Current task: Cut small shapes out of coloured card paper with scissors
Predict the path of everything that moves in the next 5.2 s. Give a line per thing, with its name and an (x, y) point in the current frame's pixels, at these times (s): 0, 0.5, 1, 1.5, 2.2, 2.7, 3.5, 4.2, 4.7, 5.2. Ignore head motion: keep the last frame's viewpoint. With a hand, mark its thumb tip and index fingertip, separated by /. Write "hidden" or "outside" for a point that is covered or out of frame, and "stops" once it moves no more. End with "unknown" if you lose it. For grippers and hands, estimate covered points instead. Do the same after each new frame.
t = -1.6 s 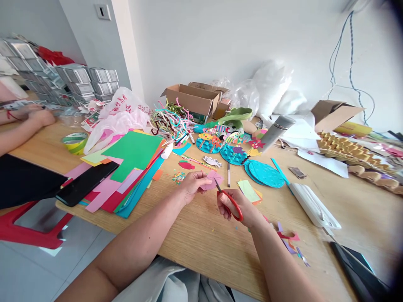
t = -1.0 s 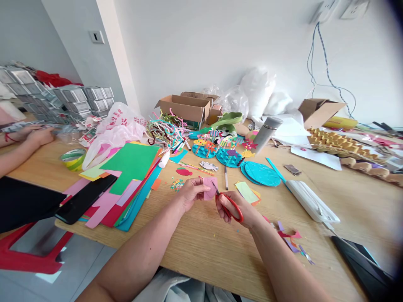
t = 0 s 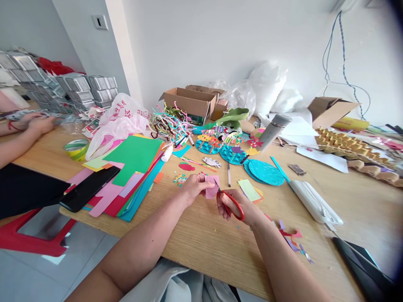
right hand: (219, 195)/(222, 211) (219, 194)/(222, 210) (219, 192)/(222, 208) (216, 198)/(221, 208) (215, 196)/(222, 208) (221, 192)/(220, 208) (219, 195)/(221, 209) (218, 194)/(220, 209) (216, 198)/(220, 208) (212, 204)/(220, 208)

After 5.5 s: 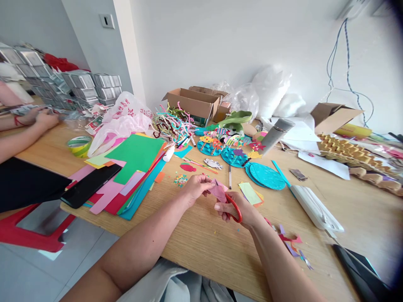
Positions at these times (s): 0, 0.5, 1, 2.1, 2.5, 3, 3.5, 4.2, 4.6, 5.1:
right hand: (212, 208)/(220, 211) (211, 208)/(221, 211) (211, 209)/(221, 212) (212, 210)/(220, 211) (212, 212)/(218, 211) (212, 210)/(217, 210) (211, 210)/(218, 209) (212, 210)/(216, 208) stops

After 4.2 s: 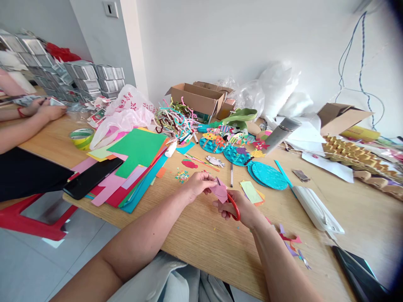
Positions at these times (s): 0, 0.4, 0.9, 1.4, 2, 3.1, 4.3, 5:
small pink card piece: (220, 191) (220, 192) (219, 192) (218, 192) (215, 192) (212, 195) (211, 178) (209, 176)
right hand: (213, 206)/(217, 205) (212, 207)/(214, 204) (212, 207)/(216, 204) (213, 208)/(219, 204) (214, 205)/(220, 205) (219, 197)/(222, 208) (218, 195)/(224, 207) (218, 194)/(221, 207)

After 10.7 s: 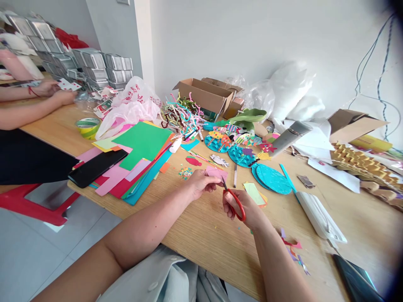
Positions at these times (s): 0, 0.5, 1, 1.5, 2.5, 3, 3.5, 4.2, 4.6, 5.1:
small pink card piece: (217, 174) (217, 174) (217, 175) (217, 175) (218, 178) (219, 179) (221, 188) stops
left hand: (222, 181)/(222, 181) (223, 181)/(222, 181) (222, 181)/(222, 182) (222, 182)/(222, 183) (221, 170)/(218, 171) (222, 178)/(220, 175) (225, 181)/(224, 183) stops
right hand: (220, 196)/(227, 207) (221, 195)/(227, 208) (222, 194)/(225, 208) (223, 193)/(225, 207) (223, 194)/(226, 209) (228, 190)/(227, 205) (228, 193)/(226, 207) stops

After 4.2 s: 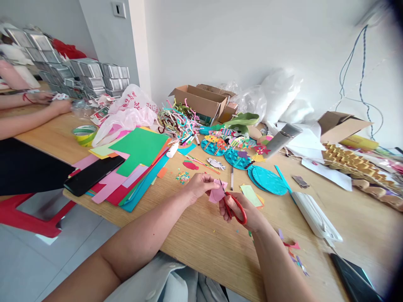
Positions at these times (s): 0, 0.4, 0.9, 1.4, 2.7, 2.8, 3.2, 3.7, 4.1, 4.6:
small pink card piece: (217, 192) (217, 192) (217, 192) (216, 193) (216, 194) (216, 194) (215, 194) (214, 194) (214, 192) (212, 180)

